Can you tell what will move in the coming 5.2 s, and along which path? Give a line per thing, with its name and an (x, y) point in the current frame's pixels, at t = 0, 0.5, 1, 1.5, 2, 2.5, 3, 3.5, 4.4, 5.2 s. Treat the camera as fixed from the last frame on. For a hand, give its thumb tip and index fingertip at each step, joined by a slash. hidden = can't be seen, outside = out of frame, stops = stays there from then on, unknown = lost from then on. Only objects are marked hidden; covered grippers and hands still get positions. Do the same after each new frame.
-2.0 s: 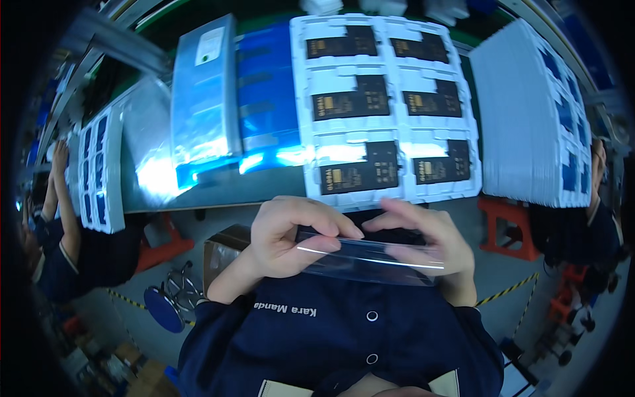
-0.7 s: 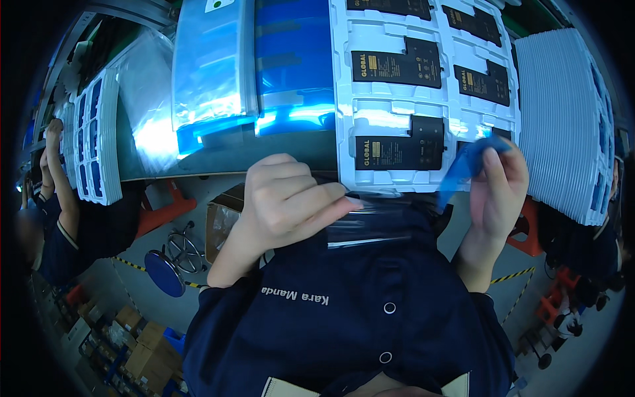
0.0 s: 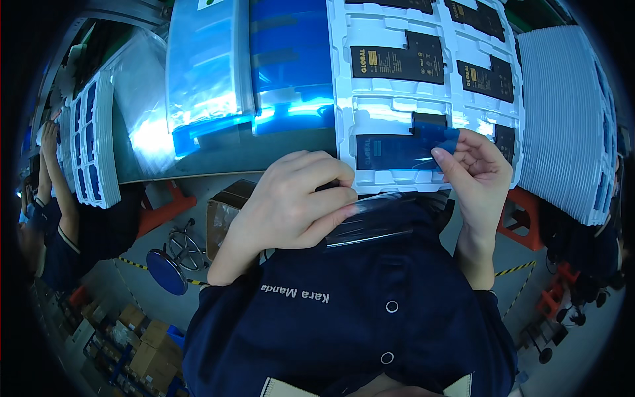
clear backing sheet: (369, 219) (371, 219) (356, 194) (341, 196) (146, 93) hidden hidden hidden hidden hidden
blue protective film piece: hidden hidden hidden (359, 154) (433, 121) (511, 143) (504, 158) (502, 158) (493, 156) (493, 156)
clear backing sheet with blue films: hidden hidden hidden hidden hidden hidden hidden hidden (294, 30) (290, 46)
left hand: (347, 211)/(346, 199) (353, 205)/(347, 195) (334, 182)/(349, 146) (328, 168)/(321, 140) (134, 96)/(127, 96) (240, 54)/(219, 25) (437, 197)/(454, 129) (438, 193)/(447, 135) (312, 94)/(307, 62) (306, 84)/(284, 71)
right hand: (439, 153)/(449, 131) (430, 154)/(440, 131) (399, 189)/(398, 172) (418, 161)/(410, 147) (481, 166)/(489, 139) (532, 167)/(539, 152) (511, 165)/(519, 147) (507, 162)/(513, 145) (521, 164)/(534, 144) (497, 154)/(506, 138)

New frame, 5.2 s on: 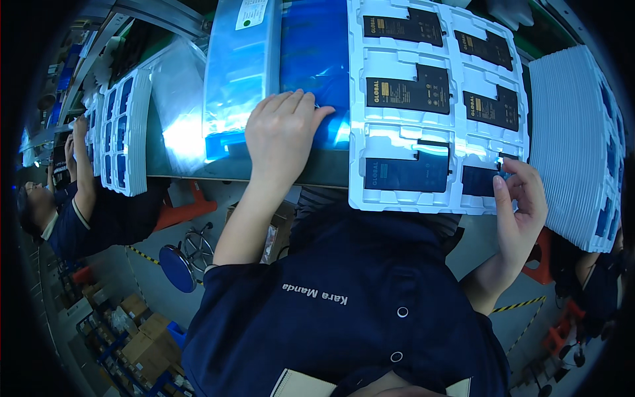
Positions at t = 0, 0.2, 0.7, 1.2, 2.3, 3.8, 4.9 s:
clear backing sheet with blue films: (315, 74) (311, 81) (330, 81) (359, 125) (377, 155) (371, 153) (433, 164)
blue protective film piece: hidden hidden hidden hidden (386, 144) (412, 96) (408, 91)
left hand: (327, 108)/(309, 95) (283, 83)/(269, 81) (360, 117)/(338, 82) (361, 187)/(353, 169) (365, 158)/(356, 146) (377, 150)/(358, 133) (426, 165)/(426, 108)
right hand: (497, 180)/(506, 165) (489, 183)/(496, 164) (431, 197)/(436, 172) (409, 221)/(434, 160) (413, 158)/(416, 138) (445, 99)/(449, 80) (483, 167)/(475, 149)

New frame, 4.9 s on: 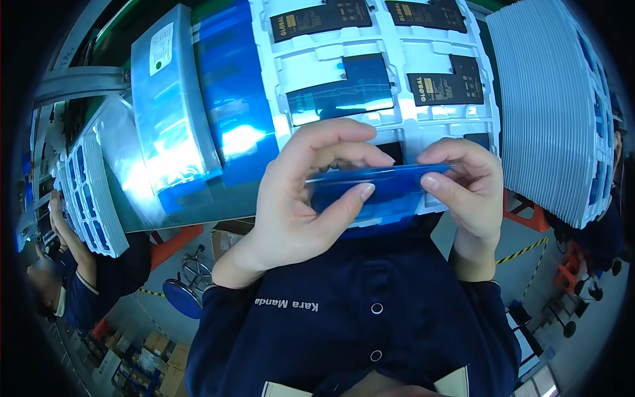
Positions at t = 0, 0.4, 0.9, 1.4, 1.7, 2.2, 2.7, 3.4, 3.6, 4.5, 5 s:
clear backing sheet with blue films: (369, 198) (406, 196) (398, 185) (400, 177) (399, 177) (401, 177) (367, 188) (291, 139) (282, 139) (297, 147) (298, 148)
blue protective film piece: hidden (437, 155) (465, 78) (448, 91) (451, 89) (443, 92) (432, 76) stops
blue protective film piece: hidden hidden hidden hidden hidden hidden hidden (304, 91) (292, 79) (338, 21) (338, 22)
left hand: (371, 184)/(356, 120) (405, 179)/(390, 179) (414, 167)/(398, 146) (413, 175)/(398, 145) (418, 174)/(397, 144) (412, 164)/(397, 141) (243, 169)/(350, 127) (271, 115)/(263, 101) (272, 94)/(262, 107) (284, 127)/(275, 116) (287, 128)/(276, 116)
right hand: (442, 172)/(429, 150) (464, 161)/(462, 148) (498, 92)/(499, 70) (480, 91)/(482, 68) (480, 90)/(481, 69) (471, 93)/(480, 66) (431, 175)/(420, 150) (347, 91)/(333, 63) (341, 47)/(332, 33) (365, 4)/outside (364, 6)/outside

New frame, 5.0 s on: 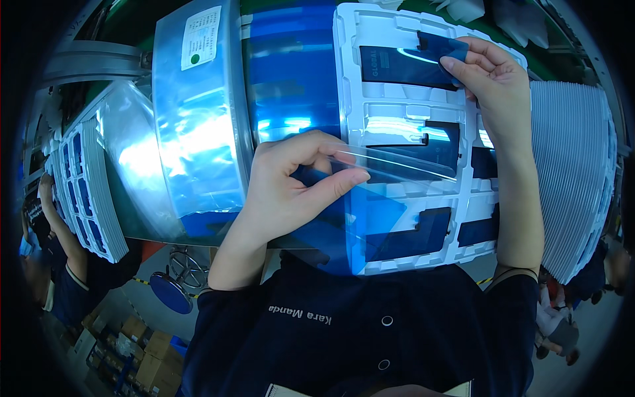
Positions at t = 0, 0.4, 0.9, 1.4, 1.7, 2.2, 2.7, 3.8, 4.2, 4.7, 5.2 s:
clear backing sheet with blue films: (365, 203) (364, 201) (348, 176) (347, 163) (353, 165) (357, 191) (365, 209) (363, 212) (363, 213) (363, 214) (357, 222)
blue protective film piece: hidden hidden hidden hidden (371, 127) (394, 134) (509, 88) (504, 86) stops
left hand: (355, 179)/(344, 163) (352, 176)/(345, 160) (266, 110)/(314, 100) (339, 152)/(323, 99) (334, 144)/(326, 132) (349, 170)/(334, 152) (342, 180)/(340, 152) (340, 185)/(339, 151) (341, 184)/(340, 150) (341, 184)/(340, 148) (334, 182)/(332, 156)
right hand: (449, 62)/(452, 43) (441, 67)/(449, 38) (407, 172)/(386, 135) (405, 150)/(390, 110) (392, 153)/(388, 122) (434, 127)/(424, 106) (523, 92)/(526, 73) (516, 88)/(520, 73) (517, 89)/(521, 73) (516, 88)/(519, 74) (516, 93)/(529, 77)

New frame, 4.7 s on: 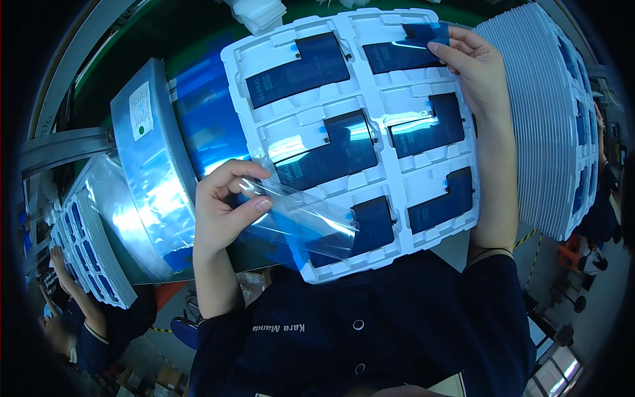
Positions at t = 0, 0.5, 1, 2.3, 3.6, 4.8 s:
white plastic tray of batteries: (377, 137) (377, 137) (376, 139) (474, 169) (572, 113) (577, 114)
blue protective film piece: (357, 238) (357, 238) (357, 238) (421, 285) hidden hidden
blue protective film piece: (443, 205) (443, 205) (443, 205) (538, 227) (568, 172) hidden
clear backing sheet with blue films: (298, 223) (290, 229) (295, 232) (166, 212) (299, 215) (328, 259)
blue protective film piece: (329, 159) (329, 159) (329, 159) (395, 159) (575, 115) hidden
blue protective film piece: (429, 131) (429, 131) (429, 131) (544, 140) (593, 130) hidden
blue protective film piece: (301, 74) (301, 74) (301, 74) (335, 18) (563, 53) hidden
blue protective film piece: (406, 52) (403, 53) (403, 53) (491, 13) (585, 77) hidden
left hand: (269, 202)/(262, 171) (256, 202)/(253, 181) (269, 208)/(271, 190) (162, 202)/(166, 160) (257, 236)/(254, 163) (312, 263)/(297, 225)
right hand: (433, 47)/(433, 31) (434, 52)/(446, 29) (480, 189)/(483, 197) (513, 286)/(518, 230) (586, 193)/(592, 186) (380, 248)/(370, 230)

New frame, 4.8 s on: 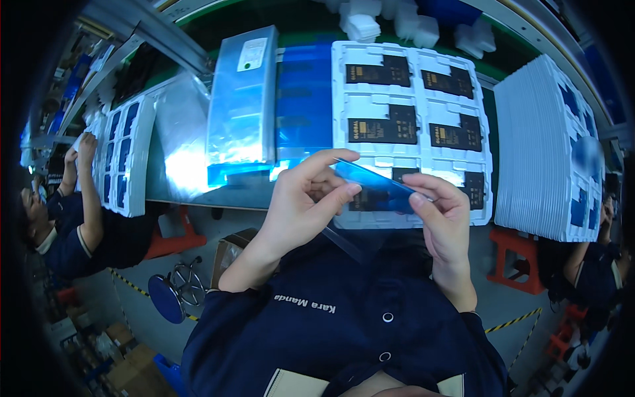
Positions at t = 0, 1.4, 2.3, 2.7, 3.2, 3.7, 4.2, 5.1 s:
clear backing sheet with blue films: (359, 208) (185, 148) hidden hidden hidden hidden hidden hidden
blue protective film piece: (375, 183) (404, 185) (383, 195) stops
clear backing sheet with blue films: (304, 104) (304, 104) (304, 104) (304, 104) (302, 115) (308, 133) (391, 224) (449, 221)
left hand: (352, 192)/(353, 156) (192, 114)/(169, 98) (359, 234)/(347, 202) (359, 234)/(353, 202) (321, 160)/(307, 135) (304, 180)/(285, 171) (371, 289)/(383, 209) (421, 223)/(420, 212)
right hand: (408, 196)/(404, 181) (444, 203)/(443, 187) (416, 199)/(420, 179) (409, 202)/(415, 179) (420, 195)/(435, 168) (415, 202)/(428, 179) (396, 245)/(394, 224) (462, 218)/(462, 205)

